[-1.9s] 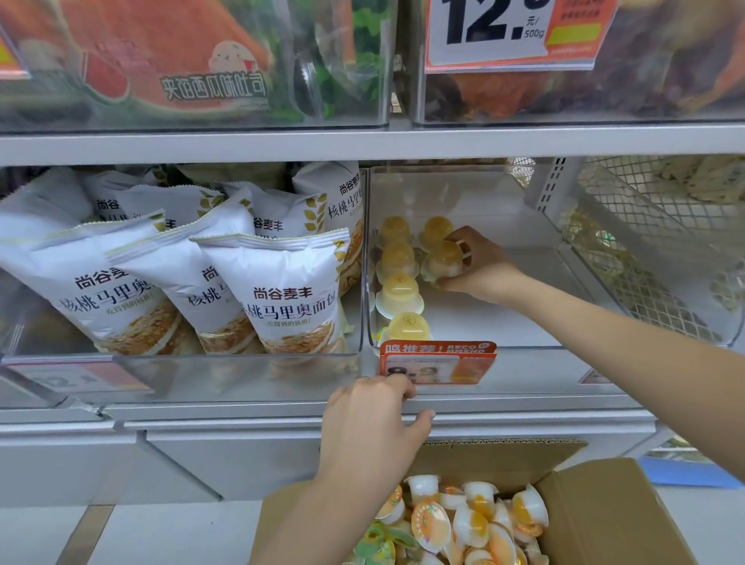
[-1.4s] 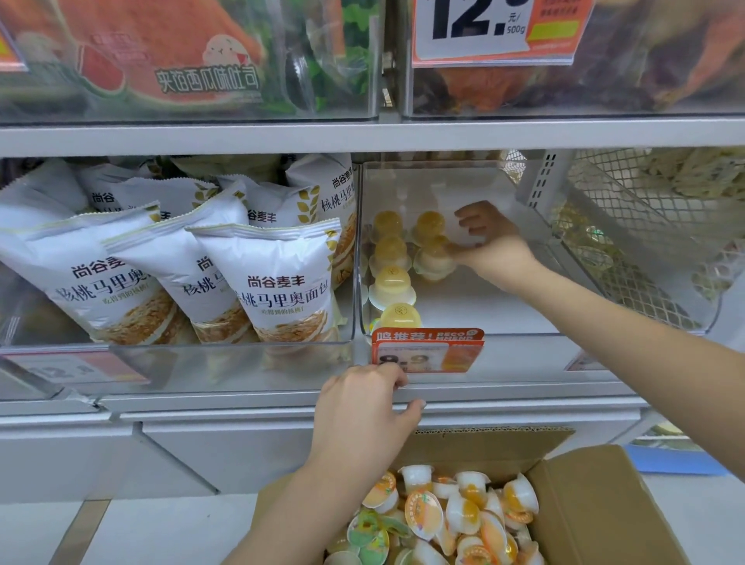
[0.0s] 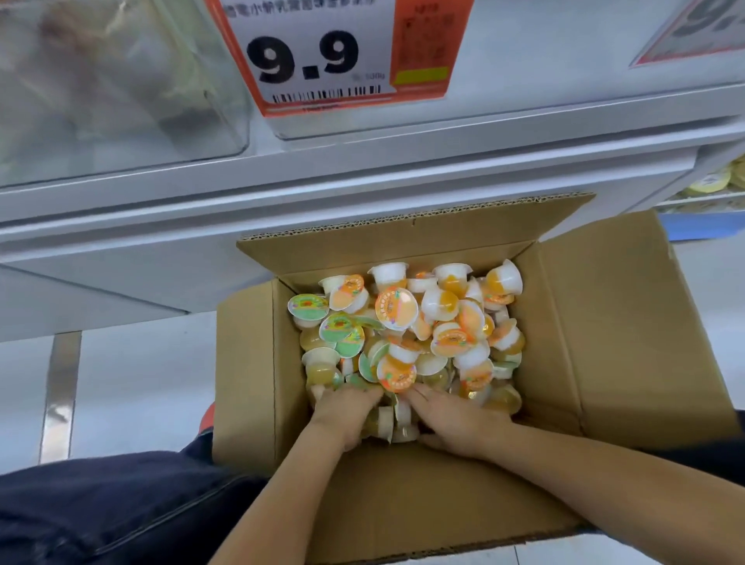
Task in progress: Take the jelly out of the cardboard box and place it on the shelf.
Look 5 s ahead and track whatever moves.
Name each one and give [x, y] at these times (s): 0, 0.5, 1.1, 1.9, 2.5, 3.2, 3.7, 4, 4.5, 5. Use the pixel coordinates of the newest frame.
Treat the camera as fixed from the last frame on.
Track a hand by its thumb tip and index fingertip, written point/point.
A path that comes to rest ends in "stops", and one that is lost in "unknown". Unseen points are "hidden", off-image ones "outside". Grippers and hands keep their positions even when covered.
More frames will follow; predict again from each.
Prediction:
yellow jelly cup with green lid: [404, 414] [407, 423] [531, 233] [558, 50] hidden outside outside stops
yellow jelly cup with green lid: [378, 422] [376, 422] [407, 232] [441, 46] hidden hidden hidden hidden hidden hidden
left hand: [353, 428]/[373, 396] [371, 416]/[370, 394] [412, 162]/[437, 213] [612, 73]/[570, 27] outside/[466, 64] [400, 37]/[350, 140] [395, 84]/[385, 96] [401, 158]/[394, 109] [327, 362]/[341, 340] [348, 353]/[364, 317]
right hand: [423, 432]/[393, 380] [401, 443]/[398, 400] [460, 292]/[508, 197] [458, 177]/outside unknown

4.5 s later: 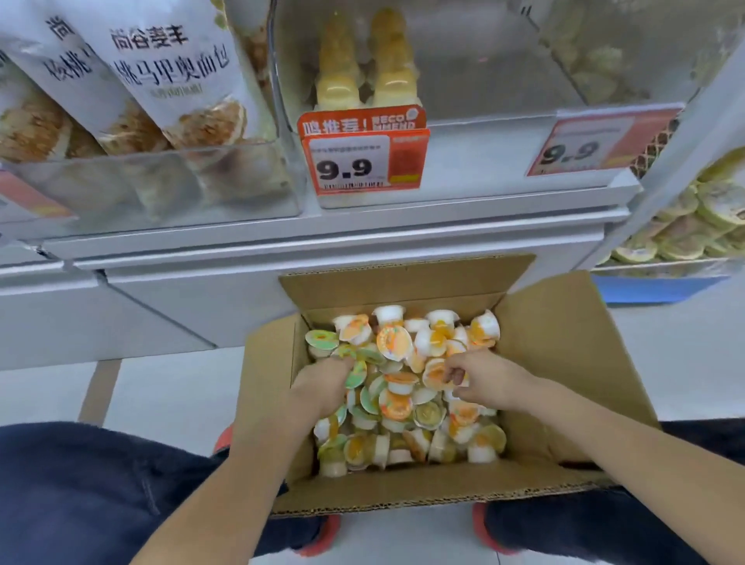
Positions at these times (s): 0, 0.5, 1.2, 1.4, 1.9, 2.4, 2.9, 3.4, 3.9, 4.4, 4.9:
yellow jelly cup with green lid: hidden hidden hidden hidden [384, 364] [445, 270] [442, 263] [451, 264] outside [408, 121] [408, 133]
yellow jelly cup with green lid: hidden [345, 358] [345, 358] [341, 361] [350, 362] [398, 285] [402, 276] [404, 270] [408, 23] hidden hidden
left hand: [335, 381]/[347, 365] [352, 383]/[367, 352] [362, 385]/[375, 367] [364, 387]/[378, 364] [362, 341]/[363, 353] [399, 241]/[430, 276] [432, 249]/[449, 263] [445, 277]/[450, 260] [381, 214]/[356, 180] [375, 196]/[357, 168] [377, 196]/[359, 167]
right hand: [452, 386]/[444, 379] [392, 371]/[368, 342] [384, 394]/[381, 352] [378, 365]/[366, 345] [373, 378]/[378, 352] [429, 268]/[413, 248] [409, 314]/[399, 222] [415, 310]/[406, 225] [411, 69]/outside [407, 156]/[364, 120] [404, 169]/[365, 127]

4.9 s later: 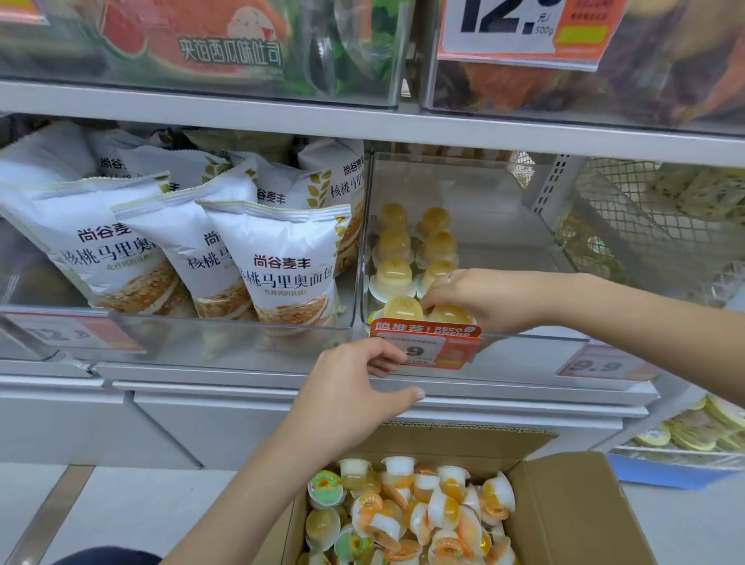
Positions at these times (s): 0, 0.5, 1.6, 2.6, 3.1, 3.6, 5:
yellow jelly cup with green lid: hidden hidden hidden hidden hidden [422, 482] [549, 424]
yellow jelly cup with green lid: hidden hidden hidden [352, 560] [327, 521] [355, 486] [491, 424]
left hand: [429, 388]/[414, 356] [427, 390]/[412, 353] outside/[350, 547] [368, 542]/[361, 537] [326, 499]/[354, 524] [348, 458]/[369, 487] [503, 425]/[497, 418]
right hand: [446, 350]/[413, 305] [449, 347]/[415, 307] outside outside/[397, 562] outside/[354, 543] [423, 467]/[408, 460] [500, 457]/[514, 377]

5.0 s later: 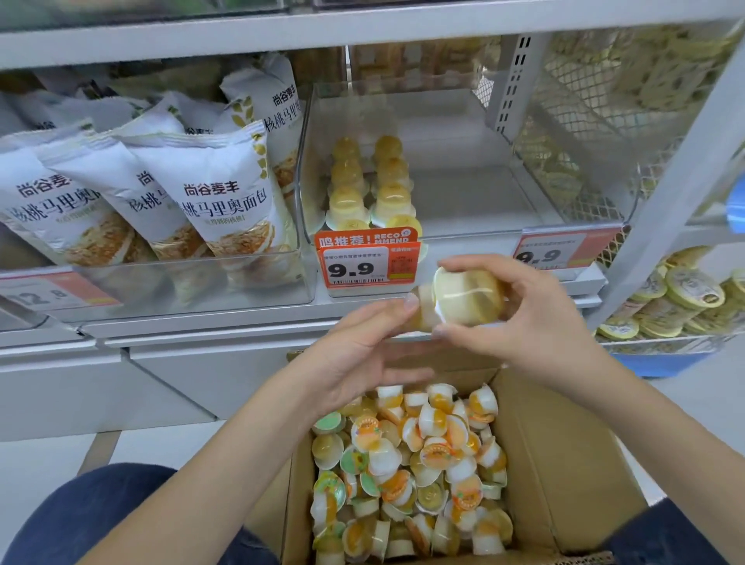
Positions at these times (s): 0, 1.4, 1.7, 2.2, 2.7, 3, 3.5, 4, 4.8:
yellow jelly cup with green lid: [470, 297] [425, 150] stops
yellow jelly cup with green lid: [327, 423] [327, 423] [327, 423] [327, 423] [327, 423] [327, 423] [327, 423] [327, 423] [342, 405]
left hand: [430, 303]/[439, 308] [390, 301]/[383, 277] [390, 300]/[383, 277] [391, 300]/[384, 275] [390, 305]/[383, 277] [401, 336]/[385, 301] [327, 509]/[338, 489] [341, 474]/[342, 455] [333, 411]/[326, 390]
right hand: [429, 330]/[438, 263] [414, 174]/[425, 128] [416, 174]/[427, 126] [418, 175]/[427, 135] [431, 162]/[443, 111] [450, 299]/[442, 267] [429, 498]/[410, 483] [393, 492]/[365, 474] [365, 456]/[345, 440]

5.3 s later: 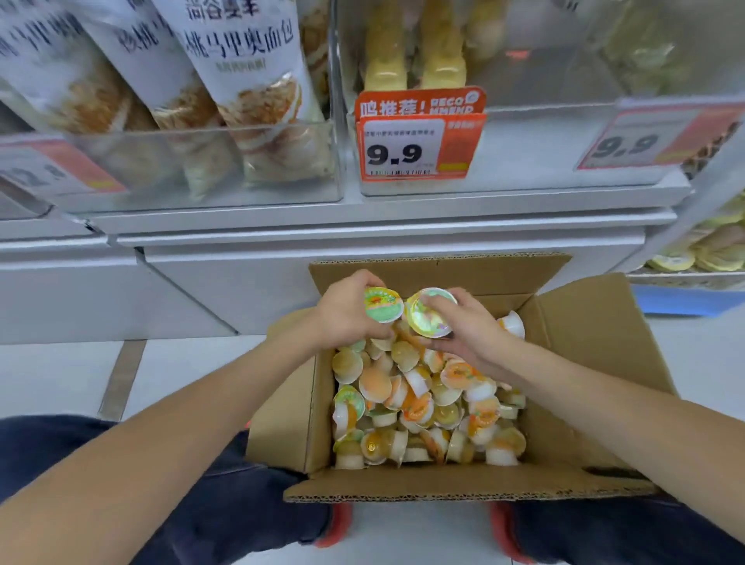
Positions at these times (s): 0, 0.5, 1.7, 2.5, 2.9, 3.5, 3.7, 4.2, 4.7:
yellow jelly cup with green lid: [431, 312] [549, 141] [542, 194] [631, 16] [514, 40] [494, 50] stops
yellow jelly cup with green lid: [382, 305] [468, 220] [475, 212] [551, 30] hidden hidden hidden hidden hidden
left hand: [397, 332]/[382, 282] [506, 277]/[484, 198] [525, 243]/[525, 195] [476, 191]/[453, 153] [440, 186]/[434, 158] [438, 181]/[433, 157] [437, 178]/[431, 153] [418, 263]/[419, 241] [339, 388]/[356, 364]
right hand: [421, 293]/[423, 297] [514, 150]/[505, 103] [507, 275]/[476, 147] [556, 67]/outside [483, 90]/[506, 66] [472, 86]/[498, 31] [471, 88]/[499, 33] [543, 243]/[540, 197] [448, 406]/[424, 387]

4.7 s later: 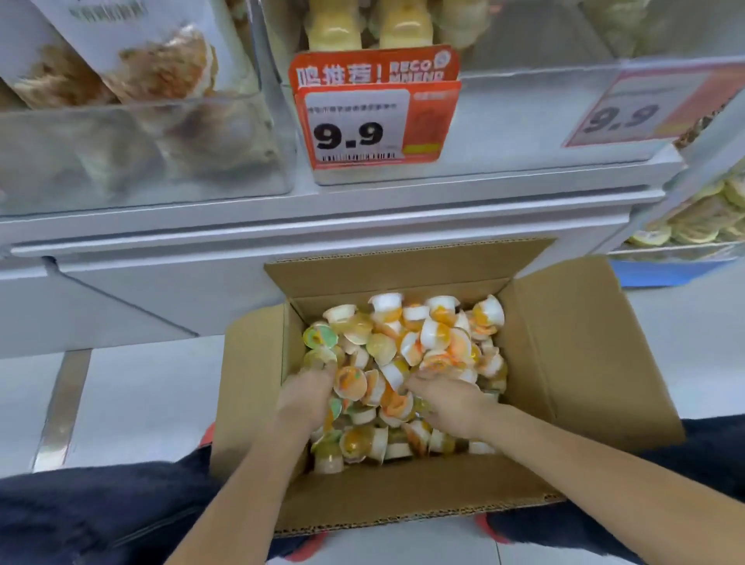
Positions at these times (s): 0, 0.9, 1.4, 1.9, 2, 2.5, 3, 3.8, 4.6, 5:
yellow jelly cup with green lid: [320, 337] [320, 337] [326, 340] [332, 345] [347, 336] [515, 248] [533, 212] [529, 238] outside [488, 32]
yellow jelly cup with green lid: hidden hidden [307, 365] [283, 359] [295, 342] [447, 277] [459, 257] [463, 266] [494, 44] hidden
left hand: [312, 393]/[329, 365] [322, 362]/[326, 345] [315, 391]/[302, 356] [299, 395]/[293, 342] [313, 385]/[313, 334] [483, 270]/[488, 261] [491, 225]/[515, 237] [507, 252]/[521, 258] [410, 193]/[399, 191] [403, 202]/[386, 192]
right hand: [428, 404]/[403, 385] [378, 387]/[355, 369] [315, 332]/[308, 322] [320, 356]/[322, 350] [329, 333]/[329, 337] [481, 255]/[449, 219] [485, 250]/[457, 186] [479, 311]/[459, 194] [492, 60]/outside [465, 79]/[470, 23]

